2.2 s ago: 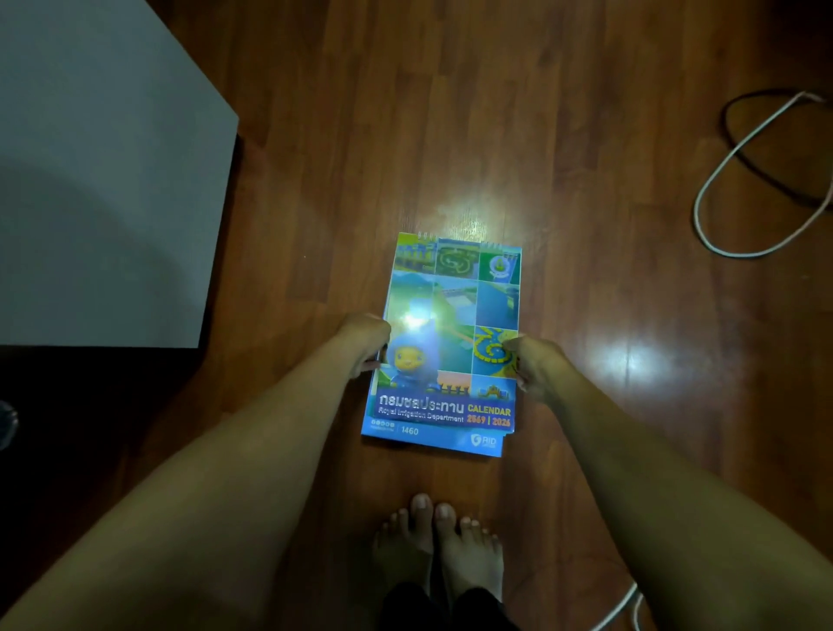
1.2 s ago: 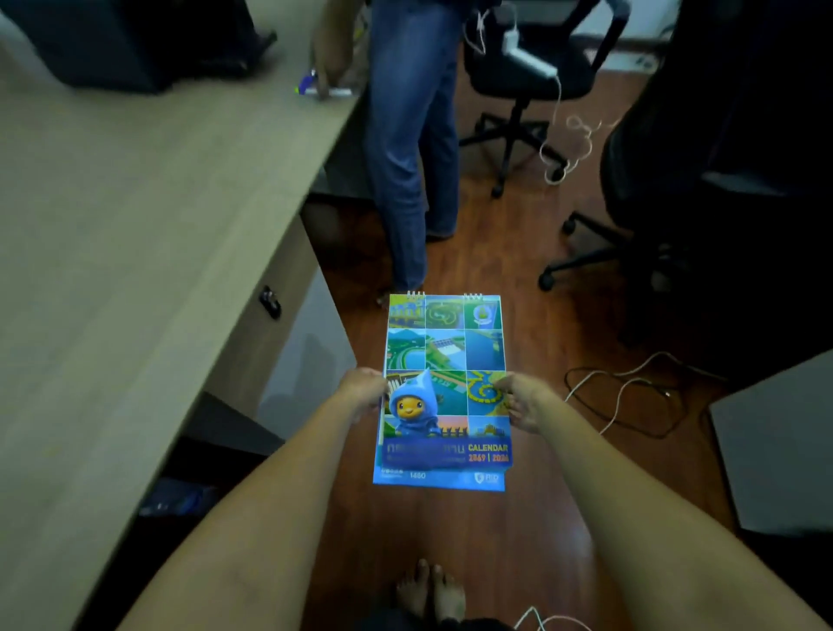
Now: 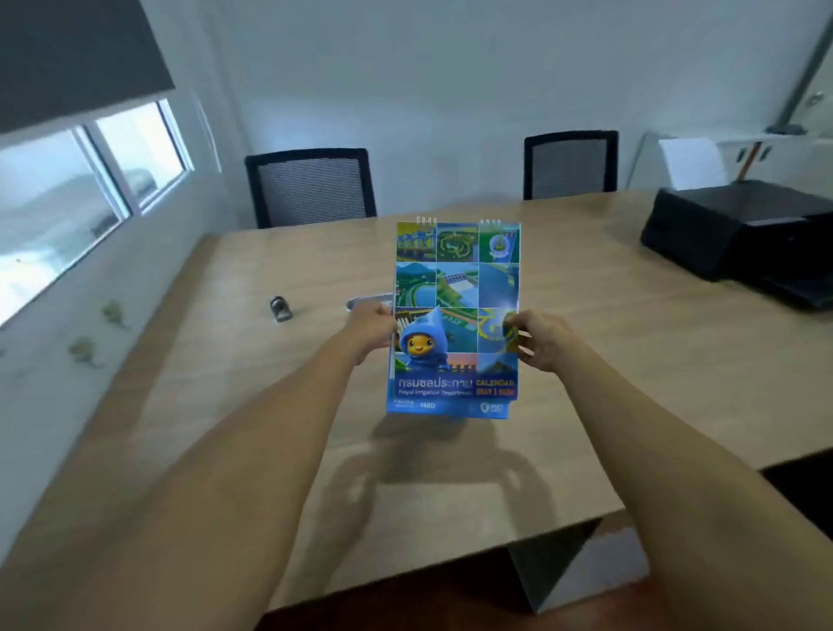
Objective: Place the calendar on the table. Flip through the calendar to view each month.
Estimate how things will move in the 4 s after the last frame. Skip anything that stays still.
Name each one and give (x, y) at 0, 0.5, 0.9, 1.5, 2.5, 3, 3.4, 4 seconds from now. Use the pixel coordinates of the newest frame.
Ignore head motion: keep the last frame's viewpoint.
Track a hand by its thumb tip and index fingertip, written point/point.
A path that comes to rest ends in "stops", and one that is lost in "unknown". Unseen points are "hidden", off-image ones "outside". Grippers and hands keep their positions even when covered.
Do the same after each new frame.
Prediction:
blue spiral-bound desk calendar: (454, 319) (367, 321) (362, 333) (362, 334) (362, 347) (367, 348) (367, 347) (360, 348)
left hand: (390, 326)/(395, 319) (314, 351)/(310, 343) (314, 363)/(309, 356) (326, 369)/(318, 347) (307, 371)/(311, 369) (301, 373)/(304, 363) (292, 373)/(302, 374) (284, 373)/(304, 362)
right hand: (505, 325)/(507, 320) (410, 329)/(406, 317) (406, 346)/(400, 330) (405, 356)/(417, 328) (405, 345)/(411, 353) (416, 336)/(428, 344) (434, 288)/(429, 313) (371, 264)/(366, 237)

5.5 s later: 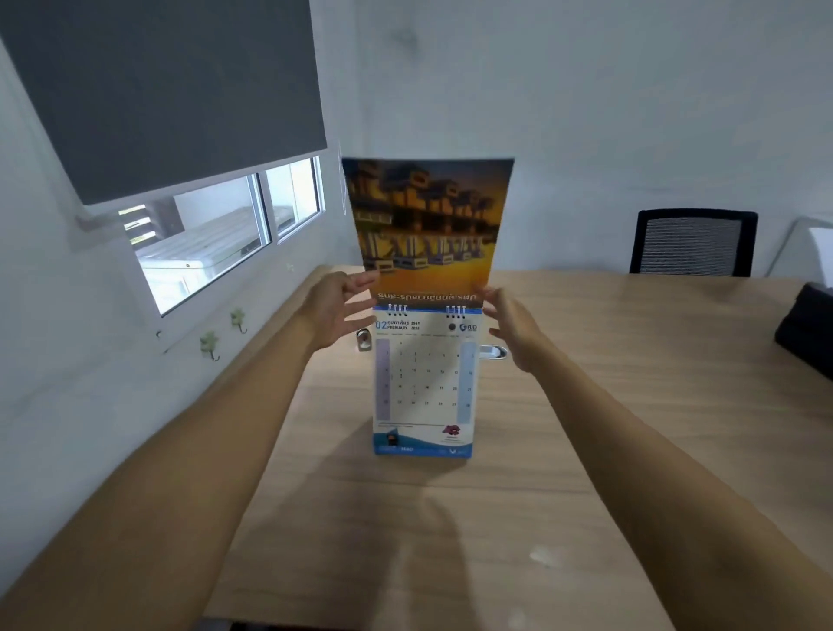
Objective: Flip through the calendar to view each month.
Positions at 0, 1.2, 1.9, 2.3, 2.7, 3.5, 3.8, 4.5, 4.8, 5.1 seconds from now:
left hand: (359, 290)/(382, 278) (386, 369)/(399, 364) (367, 344)/(372, 350) (386, 280)/(398, 287) (389, 315)/(388, 299) (378, 374)/(389, 383) (366, 370)/(365, 372) (387, 376)/(384, 372) (384, 354)/(375, 369) (333, 278)/(376, 316)
right hand: (488, 289)/(465, 297) (465, 375)/(456, 367) (480, 349)/(485, 355) (465, 304)/(454, 291) (462, 329)/(466, 301) (463, 380)/(454, 375) (473, 363)/(479, 370) (486, 378)/(484, 388) (489, 361)/(474, 361) (507, 324)/(481, 321)

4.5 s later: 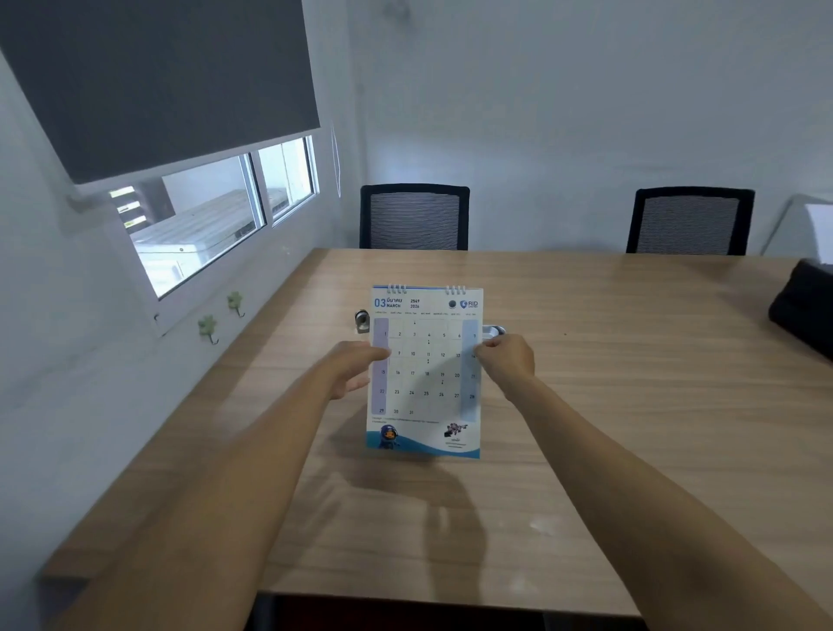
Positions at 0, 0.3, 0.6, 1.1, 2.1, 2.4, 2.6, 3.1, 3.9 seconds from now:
left hand: (389, 354)/(385, 351) (385, 332)/(376, 347) (333, 256)/(378, 294) (387, 280)/(400, 280) (376, 342)/(374, 348) (369, 337)/(370, 336) (353, 296)/(373, 301) (386, 288)/(388, 268) (397, 338)/(393, 333)
right hand: (487, 354)/(486, 364) (490, 337)/(475, 338) (508, 300)/(482, 298) (460, 305)/(459, 281) (470, 347)/(467, 351) (473, 339)/(476, 338) (494, 302)/(484, 302) (458, 303)/(461, 272) (463, 356)/(459, 344)

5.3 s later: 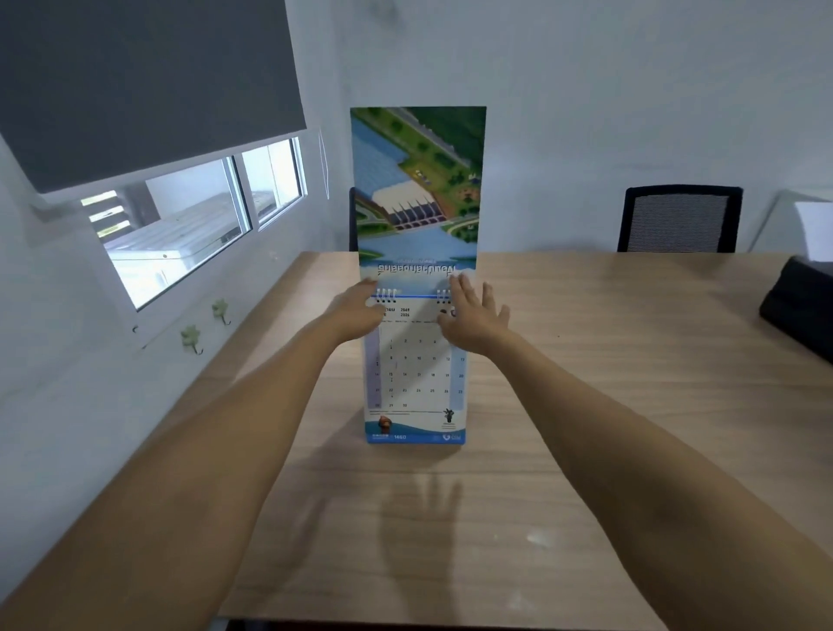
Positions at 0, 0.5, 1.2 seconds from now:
left hand: (381, 304)/(374, 277) (396, 321)/(376, 283) (385, 330)/(380, 322)
right hand: (443, 313)/(453, 275) (435, 317)/(455, 280) (446, 340)/(458, 325)

